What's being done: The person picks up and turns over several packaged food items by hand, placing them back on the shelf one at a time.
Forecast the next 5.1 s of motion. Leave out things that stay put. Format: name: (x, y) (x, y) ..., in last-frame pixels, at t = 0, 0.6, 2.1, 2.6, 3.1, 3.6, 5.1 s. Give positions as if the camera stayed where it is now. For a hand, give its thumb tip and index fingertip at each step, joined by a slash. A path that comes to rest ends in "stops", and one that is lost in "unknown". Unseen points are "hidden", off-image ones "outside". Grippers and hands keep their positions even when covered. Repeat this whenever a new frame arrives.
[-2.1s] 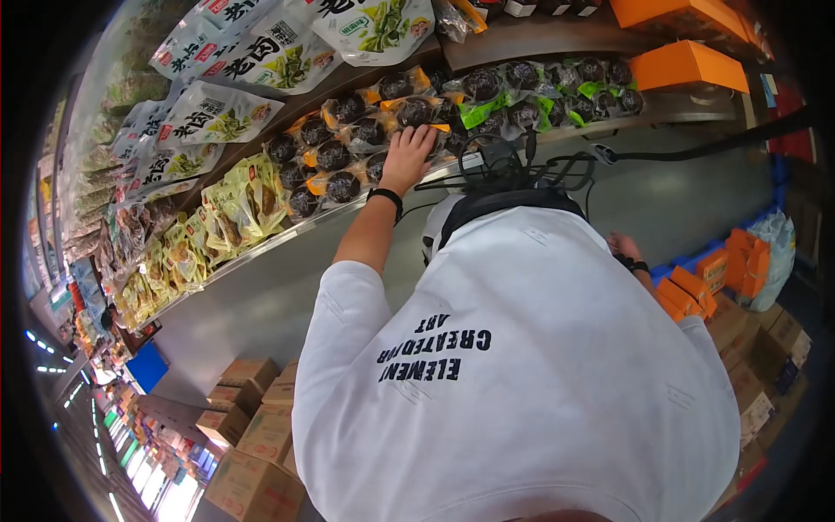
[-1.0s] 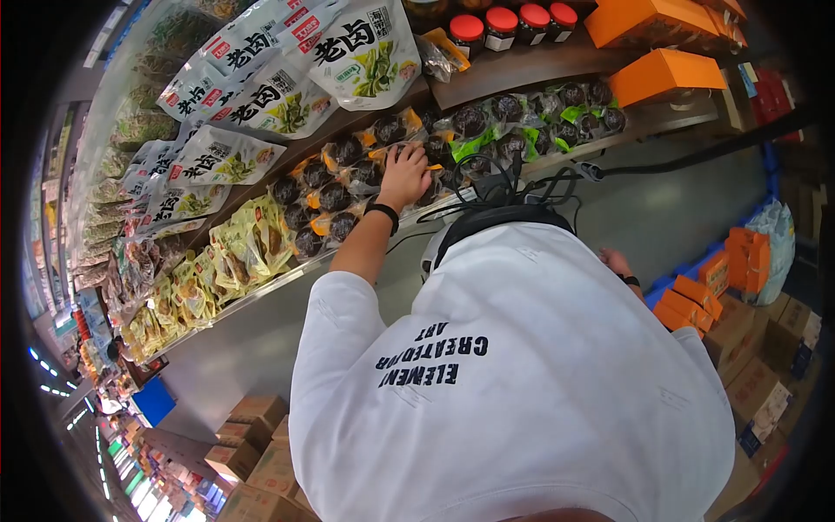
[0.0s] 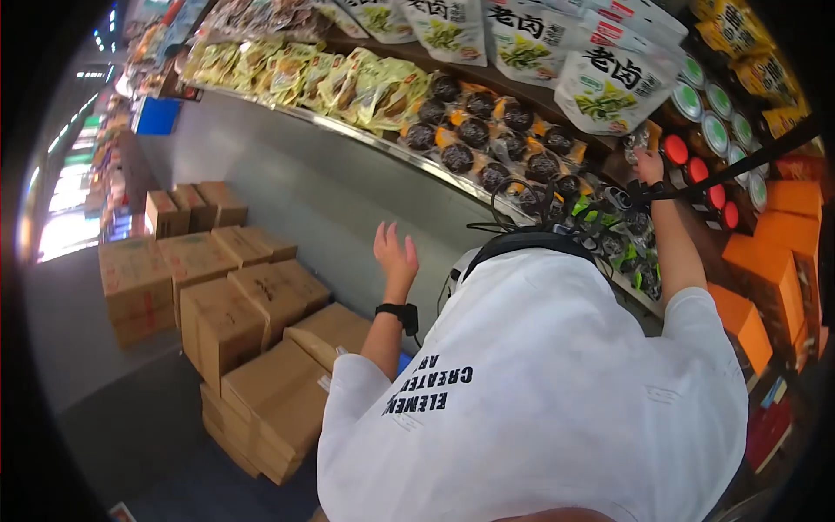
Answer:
dark round food in orange-edged clear packet: (638, 144) (640, 178) (623, 215) (603, 182) (594, 147) (600, 156) (628, 172)
left hand: (411, 238)/(397, 223) (424, 210)/(415, 194) (588, 214)/(622, 200) (592, 192)/(583, 178) (593, 165)/(577, 138) (593, 167)/(583, 152) (586, 180)/(600, 157)
right hand: (635, 146)/(637, 150) (662, 176)/(658, 177) (625, 210)/(608, 204) (604, 188)/(600, 175) (643, 213)/(636, 204) (609, 383)/(603, 377) (637, 365)/(627, 363)

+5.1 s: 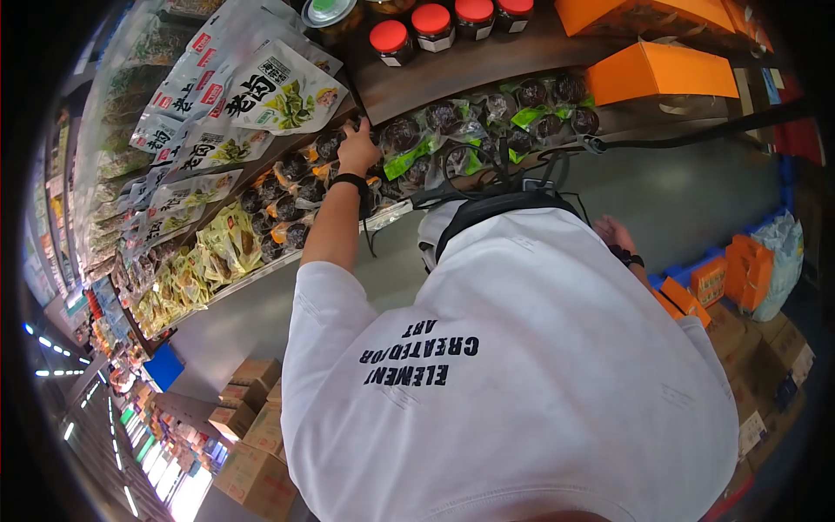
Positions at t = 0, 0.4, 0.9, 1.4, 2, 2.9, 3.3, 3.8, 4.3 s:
dark round food in green-edged clear packet: (401, 134) (408, 132) (409, 134) (377, 132) (400, 128) (400, 135) stops
left hand: (374, 147)/(362, 118) (418, 151)/(396, 123) (418, 154)/(396, 126) (397, 143)/(363, 126) (410, 149)/(387, 120) (416, 147)/(399, 121) (446, 131)/(446, 112) (461, 144)/(455, 102) (461, 131)/(449, 101)
right hand: (608, 215)/(602, 216) (605, 217)/(599, 217) (609, 218)/(602, 218) (606, 208)/(599, 210) (606, 217)/(604, 217) (602, 226)/(602, 223) (590, 248)/(590, 248) (593, 262)/(590, 264) (587, 254)/(586, 254)

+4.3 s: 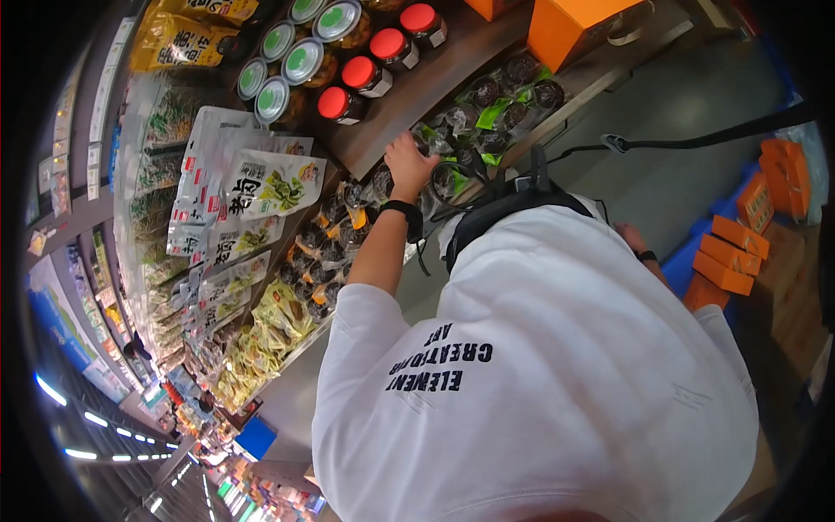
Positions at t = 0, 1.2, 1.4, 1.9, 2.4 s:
left hand: (430, 157)/(407, 135) (432, 160)/(416, 131) (427, 172)/(405, 142) (397, 285)/(374, 283) (432, 348)/(425, 349)
right hand: (611, 226)/(611, 226) (623, 221)/(624, 222) (610, 201)/(609, 206) (587, 209)/(589, 205) (534, 171)/(537, 174)

